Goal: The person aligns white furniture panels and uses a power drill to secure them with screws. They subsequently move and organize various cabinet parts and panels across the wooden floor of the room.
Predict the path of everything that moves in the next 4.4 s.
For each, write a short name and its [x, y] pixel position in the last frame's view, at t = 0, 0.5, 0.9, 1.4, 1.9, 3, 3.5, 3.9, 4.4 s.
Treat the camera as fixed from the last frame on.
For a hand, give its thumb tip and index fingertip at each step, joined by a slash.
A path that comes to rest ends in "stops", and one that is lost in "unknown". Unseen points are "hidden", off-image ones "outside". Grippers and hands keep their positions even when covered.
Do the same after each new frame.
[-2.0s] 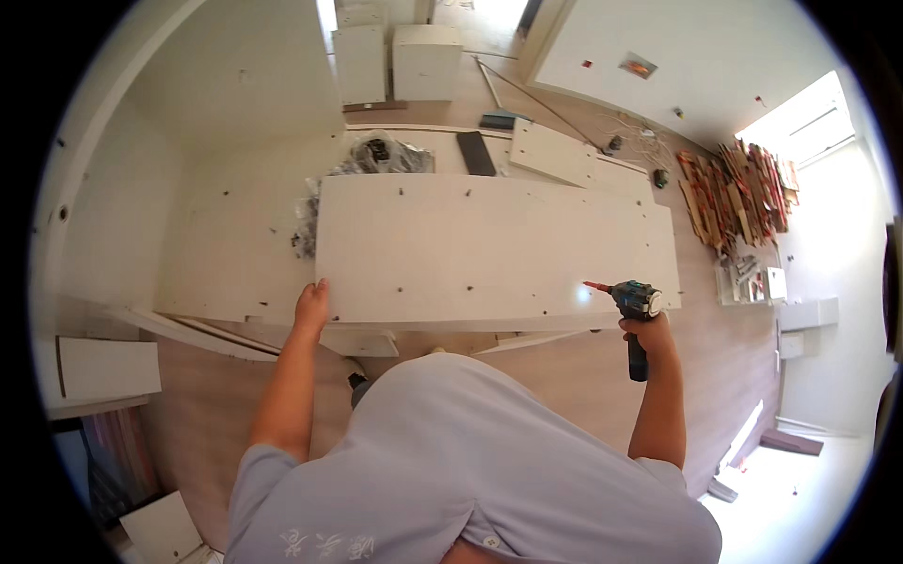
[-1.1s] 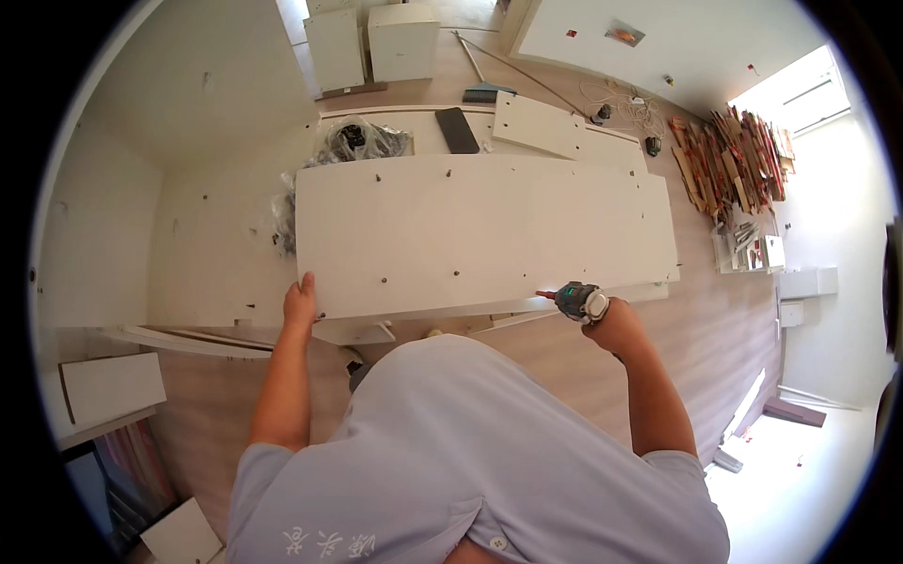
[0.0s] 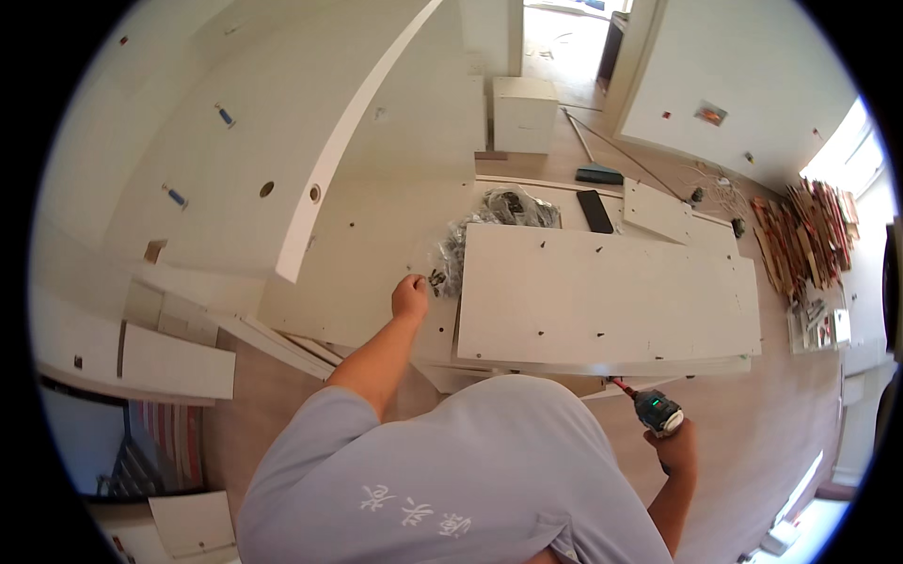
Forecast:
cordless drill with red bit: [656, 412] [600, 498] [596, 490] [590, 492] [591, 462] [666, 408] [693, 398] [680, 393] [694, 357]
dark connector screw: hidden hidden hidden hidden [444, 295] [597, 385] [612, 370] [612, 373] [665, 319]
left hand: [424, 280]/[423, 280] [436, 286]/[434, 282] [428, 288]/[432, 284] [430, 276]/[427, 277] [446, 296]/[451, 292] [606, 385]/[612, 380] [618, 373]/[625, 366] [619, 374]/[625, 370] [565, 305]/[568, 301]
right hand: [648, 437]/[657, 423] [579, 515]/[595, 510] [578, 509]/[592, 500] [574, 510]/[589, 501] [571, 479]/[586, 462] [664, 432]/[665, 411] [687, 421]/[688, 396] [678, 416]/[676, 397] [681, 370]/[682, 367]

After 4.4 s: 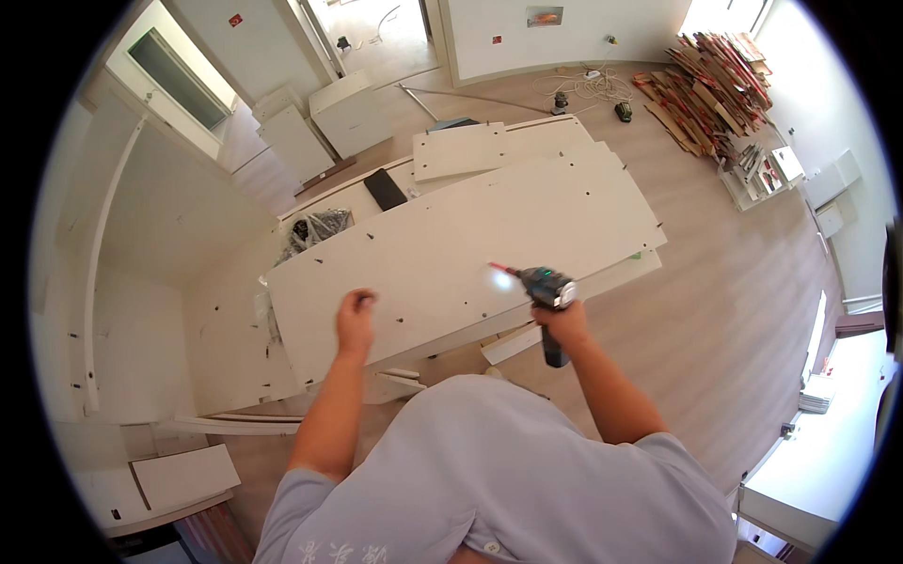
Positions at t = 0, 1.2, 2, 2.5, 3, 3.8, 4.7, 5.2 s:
cordless drill with red bit: [549, 289] [616, 172] [519, 301] [516, 298] [615, 185] [580, 141] [600, 133] [580, 306]
dark connector screw: [491, 264] [588, 193] stops
dark connector screw: hidden hidden [413, 325] [440, 305] [573, 175] hidden hidden [570, 163]
left hand: [363, 305]/[366, 300] [303, 358]/[300, 357] [412, 331]/[414, 321] [438, 345]/[430, 311] [363, 382]/[334, 353] [369, 389]/[343, 353] [370, 388]/[341, 355] [313, 381]/[310, 376]
right hand: [534, 312]/[540, 305] [625, 198]/[628, 194] [526, 337]/[509, 307] [518, 328]/[515, 315] [603, 207]/[607, 203] [608, 164]/[604, 156] [614, 154]/[615, 151] [574, 333]/[566, 311]

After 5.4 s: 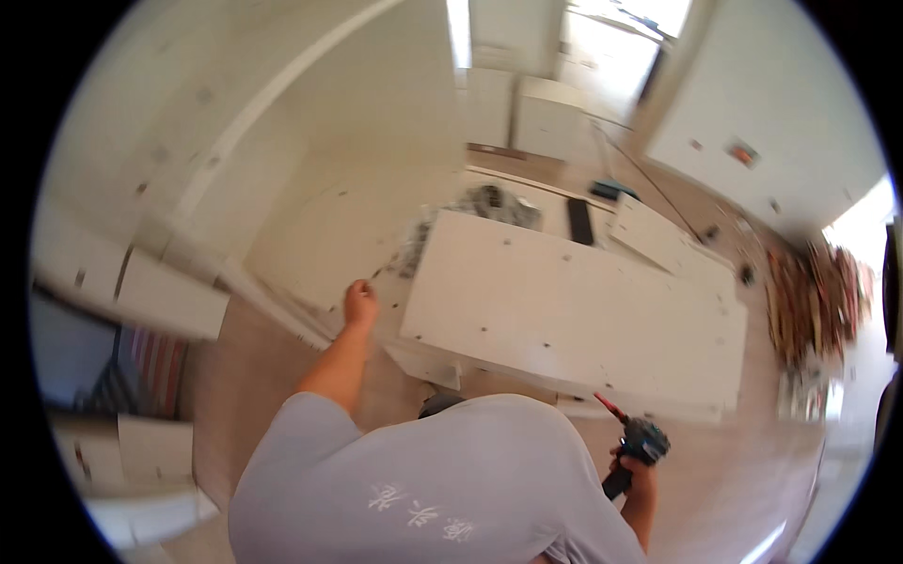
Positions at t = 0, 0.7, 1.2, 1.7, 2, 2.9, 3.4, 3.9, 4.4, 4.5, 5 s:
cordless drill with red bit: [642, 443] [631, 442] [645, 424] [660, 428] [653, 423] [752, 423] [759, 406] [751, 408] [755, 402] [756, 402] [755, 393]
dark connector screw: [375, 274] [400, 288] [545, 391] [572, 395] [573, 390] [727, 402] stops
left hand: [370, 289]/[366, 285] [403, 293]/[405, 289] [545, 388]/[550, 386] [569, 393]/[571, 391] [576, 396]/[578, 384] [433, 351]/[423, 318] [428, 351]/[420, 317] [431, 352]/[423, 316] [430, 355]/[423, 316] [432, 355]/[424, 317] [443, 360]/[433, 327]
right hand: [623, 462]/[625, 441] [594, 464]/[604, 438] [616, 452]/[618, 423] [629, 456]/[631, 429] [622, 447]/[624, 424] [732, 436]/[736, 434] [742, 425]/[744, 421] [739, 427]/[741, 423] [741, 422]/[743, 420] [740, 421]/[742, 419] [740, 414]/[744, 398]

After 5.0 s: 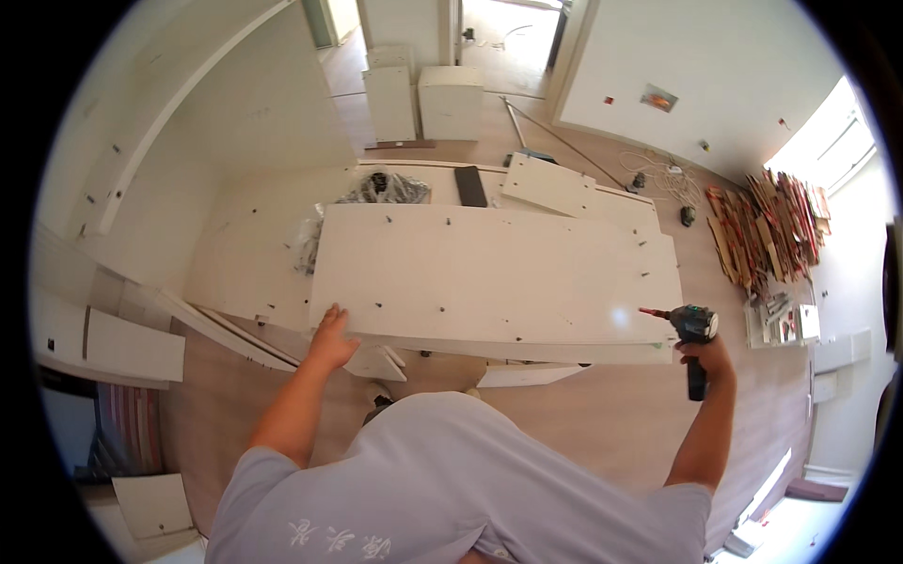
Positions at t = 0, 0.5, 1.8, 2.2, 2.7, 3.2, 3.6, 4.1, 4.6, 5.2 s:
cordless drill with red bit: [693, 324] [428, 357] [235, 262] stops
left hand: [357, 341]/[344, 312] [344, 347]/[339, 322] [247, 266]/[247, 286] [245, 290]/[243, 289] [287, 474]/[286, 480] [275, 483]/[275, 480] [248, 512]/[252, 511] [217, 498]/[221, 498] [198, 479]/[201, 480] [188, 451]/[192, 452]
right hand: [683, 350]/[684, 333] [449, 382]/[440, 360] [420, 490]/[432, 488] [429, 489]/[437, 486] [467, 413]/[470, 408] [434, 420]/[435, 423] [330, 428]/[335, 423] [333, 405]/[341, 409] [231, 392]/[237, 387] [299, 489]/[304, 490]

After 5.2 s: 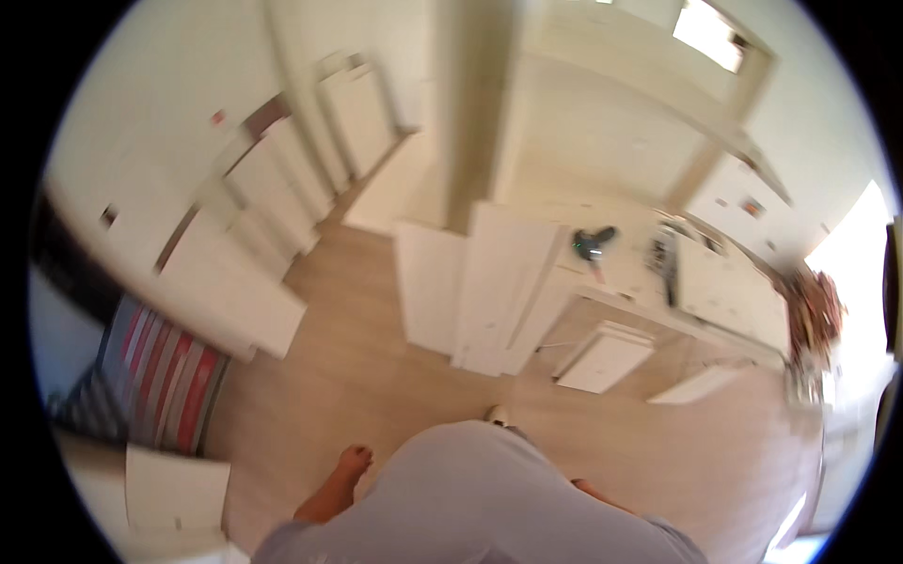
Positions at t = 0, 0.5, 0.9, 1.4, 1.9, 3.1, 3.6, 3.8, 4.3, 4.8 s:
left hand: [373, 451]/[373, 451] [369, 475]/[370, 476] [389, 518]/[386, 517] [361, 470]/[362, 473] [342, 450]/[343, 455] [263, 325]/[265, 329] [267, 342]/[270, 350] [264, 330]/[265, 339] [273, 246]/[275, 252] [296, 187]/[297, 191]
right hand: [565, 484]/[563, 487] [557, 434]/[556, 430] [539, 431]/[538, 428] [543, 436]/[540, 436] [481, 367]/[481, 370] [377, 297]/[383, 298] [335, 261]/[340, 260] [317, 228]/[320, 231] [312, 167]/[315, 171] [340, 135]/[344, 141]

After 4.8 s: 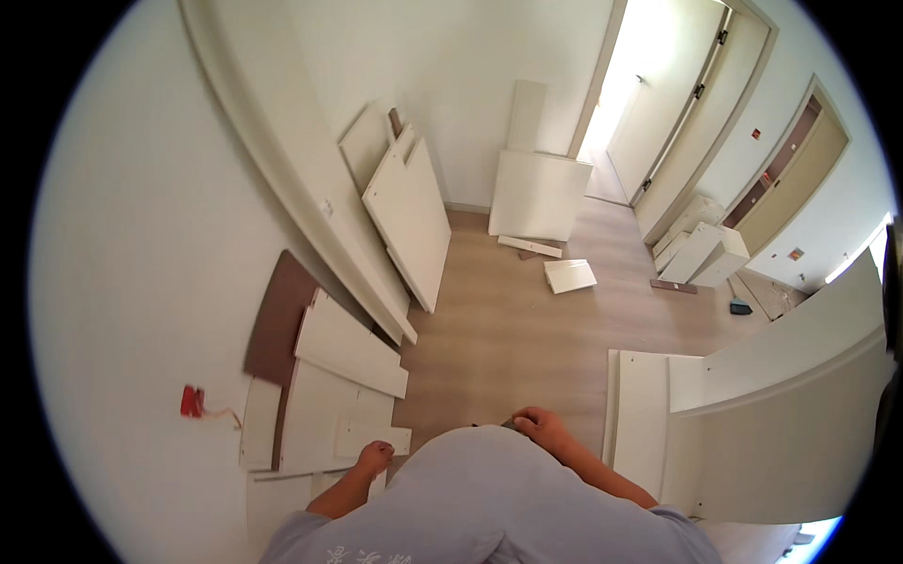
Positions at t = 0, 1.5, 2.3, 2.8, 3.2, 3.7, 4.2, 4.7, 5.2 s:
white panel with notched corner: [415, 221] [412, 228] [450, 256] [448, 250] [458, 255] [475, 264] [495, 264] stops
large white panel with corner holes: hidden [393, 147] [393, 147] [405, 147] [419, 141] [420, 141] [413, 134] stops
small white board: hidden hidden hidden hidden [401, 192] [401, 192] [399, 188] [412, 183] [420, 175]
left hand: [393, 449]/[392, 449] [380, 209]/[370, 208] [402, 204]/[393, 210] [389, 201]/[379, 203] [422, 205]/[413, 208] [437, 203]/[426, 211] [407, 223]/[392, 225] [424, 238]/[415, 230] [414, 240]/[412, 245]
right hand: [518, 422]/[517, 418] [503, 212]/[502, 212] [454, 174]/[452, 177] [449, 177]/[442, 177] [453, 180]/[443, 179] [456, 180]/[447, 182] [461, 173]/[453, 176] stops

